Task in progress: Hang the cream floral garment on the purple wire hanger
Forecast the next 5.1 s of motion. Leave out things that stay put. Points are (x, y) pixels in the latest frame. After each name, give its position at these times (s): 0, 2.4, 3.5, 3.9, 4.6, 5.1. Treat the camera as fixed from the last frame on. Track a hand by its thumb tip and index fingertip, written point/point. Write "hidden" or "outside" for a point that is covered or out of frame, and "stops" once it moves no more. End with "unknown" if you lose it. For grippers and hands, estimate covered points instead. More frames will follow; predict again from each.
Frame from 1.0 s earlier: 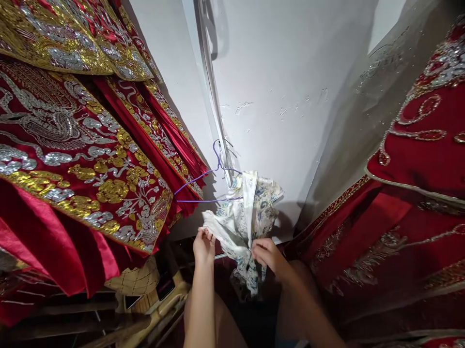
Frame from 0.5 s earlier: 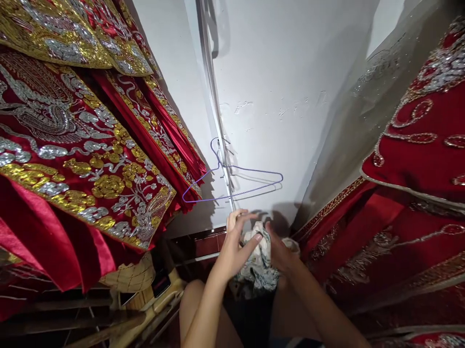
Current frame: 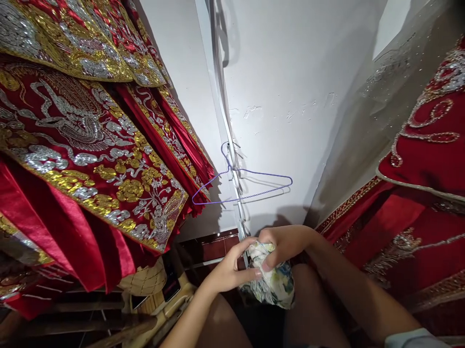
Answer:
cream floral garment: (272, 275) (252, 227) (252, 247) (244, 233) (242, 235) (239, 231)
purple wire hanger: (240, 181) (237, 178) (262, 186) (246, 181) (240, 185) (252, 176)
left hand: (261, 274)/(261, 244) (206, 195)/(203, 196) (215, 223)/(234, 230) (229, 249)/(224, 239) (244, 254)/(232, 241) (250, 259)/(240, 246)
right hand: (267, 270)/(274, 264) (294, 180)/(282, 181) (317, 200)/(312, 209) (301, 185)/(296, 194) (309, 206)/(307, 205) (251, 254)/(259, 264)

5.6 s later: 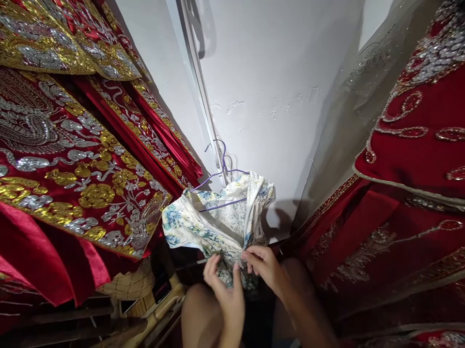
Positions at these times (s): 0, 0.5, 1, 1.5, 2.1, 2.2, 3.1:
cream floral garment: (224, 224) (226, 227) (232, 235) (234, 214) (257, 263) (254, 266) (233, 237)
left hand: (232, 263)/(215, 256) (244, 255)/(242, 265) (224, 197)/(227, 188) (168, 214)/(168, 222) (251, 228)/(255, 233) (249, 228)/(254, 229) (179, 230)/(189, 228)
right hand: (242, 252)/(243, 264) (238, 195)/(236, 201) (228, 192)/(228, 199) (239, 227)/(240, 236) (261, 226)/(254, 231) (249, 231)/(240, 241) (262, 203)/(262, 204)

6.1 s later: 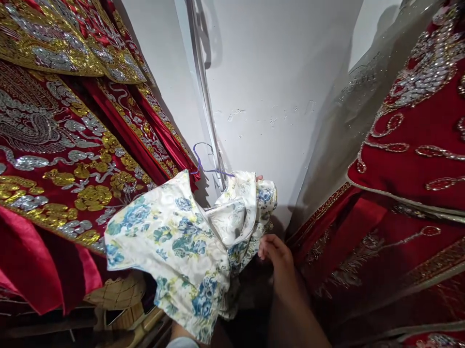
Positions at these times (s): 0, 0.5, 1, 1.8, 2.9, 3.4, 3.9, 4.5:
cream floral garment: (196, 246) (212, 248) (215, 240) (221, 234) (220, 232) (241, 228) (251, 268) (230, 252)
right hand: (263, 241)/(261, 244) (248, 250)/(250, 261) (232, 259)/(239, 267) (229, 270)/(234, 279) (227, 225)/(232, 231) (253, 254)/(259, 260) (248, 244)/(239, 252) (237, 211)/(231, 197)

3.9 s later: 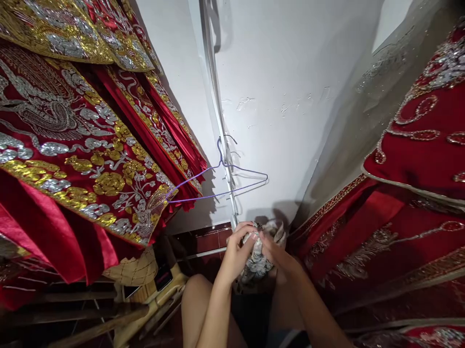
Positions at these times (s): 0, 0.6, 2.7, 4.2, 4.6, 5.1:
cream floral garment: (257, 255) (236, 240) (241, 234) (228, 231) (222, 226) (226, 226)
left hand: (254, 233)/(257, 236) (218, 246)/(208, 259) (187, 198)/(186, 193) (211, 245)/(207, 237) (234, 250)/(227, 237) (229, 243)/(223, 238)
right hand: (254, 233)/(245, 241) (243, 201)/(238, 188) (297, 178)/(280, 183) unknown

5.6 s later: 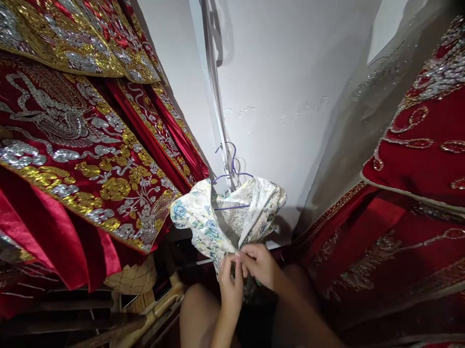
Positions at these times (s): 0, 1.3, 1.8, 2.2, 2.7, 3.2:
cream floral garment: (229, 220) (240, 214) (265, 264) (255, 268) (230, 244) (235, 247)
right hand: (235, 252)/(240, 266) (243, 234)/(247, 245) (267, 236)/(264, 247) (256, 249)/(251, 241) (244, 203)/(243, 204) (251, 209)/(254, 213)

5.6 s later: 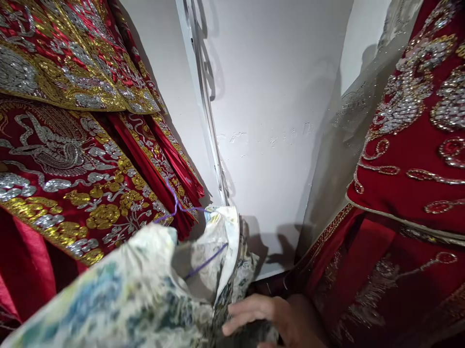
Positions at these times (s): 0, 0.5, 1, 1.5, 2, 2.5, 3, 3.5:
cream floral garment: hidden hidden (219, 258) (225, 261) (219, 248) (214, 247) (219, 253) (225, 251)
right hand: outside/(235, 310) (266, 288)/(252, 292) (239, 273)/(242, 284) (243, 283)/(248, 301) (235, 274)/(239, 293) (222, 216)/(225, 229) (220, 216)/(224, 226) (227, 229)/(226, 238)

